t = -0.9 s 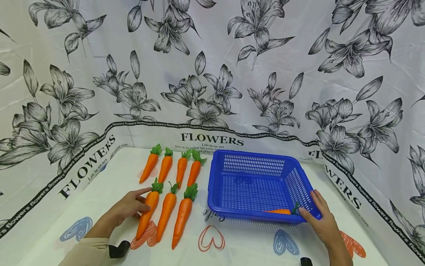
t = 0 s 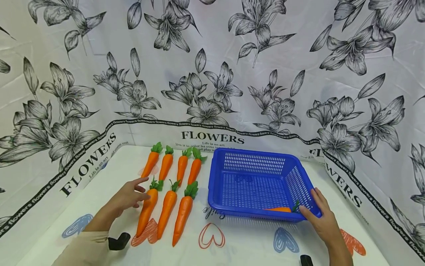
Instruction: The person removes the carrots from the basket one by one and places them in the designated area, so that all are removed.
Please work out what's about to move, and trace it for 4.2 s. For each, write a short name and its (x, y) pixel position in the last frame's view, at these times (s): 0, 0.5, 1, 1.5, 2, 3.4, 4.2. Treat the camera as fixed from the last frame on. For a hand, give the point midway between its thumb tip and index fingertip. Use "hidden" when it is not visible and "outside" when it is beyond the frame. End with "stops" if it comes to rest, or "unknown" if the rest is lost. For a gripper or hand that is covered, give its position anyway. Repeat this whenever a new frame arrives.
left hand: (143, 189) (148, 171) (168, 159) (193, 151) (221, 148) (269, 160) (293, 188)

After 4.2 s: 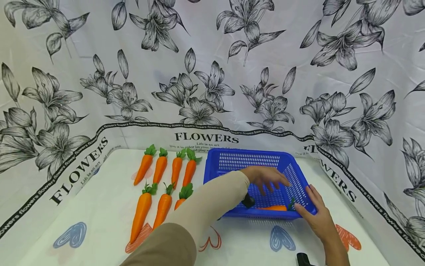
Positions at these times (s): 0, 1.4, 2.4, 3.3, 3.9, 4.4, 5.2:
orange toy carrot with green leaves: (275, 208) (270, 210) (267, 185) (261, 167) (253, 164) (242, 164) (219, 163)
left hand: (287, 186) (279, 211) (274, 175) (262, 152) (253, 147) (241, 146) (216, 144)

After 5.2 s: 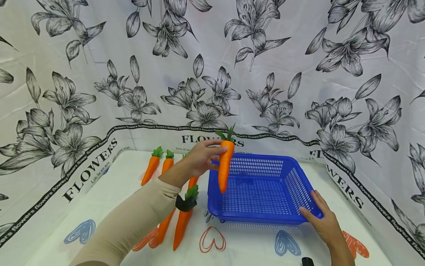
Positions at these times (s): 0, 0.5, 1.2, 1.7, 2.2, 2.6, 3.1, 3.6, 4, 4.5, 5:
orange toy carrot with green leaves: (225, 164) (210, 163) (191, 166) (178, 170) (166, 175) (156, 180) (144, 186) (137, 192) (133, 199) (129, 208) (131, 212)
left hand: (222, 146) (206, 144) (187, 147) (174, 151) (162, 156) (152, 162) (140, 168) (133, 174) (130, 182) (127, 191) (130, 196)

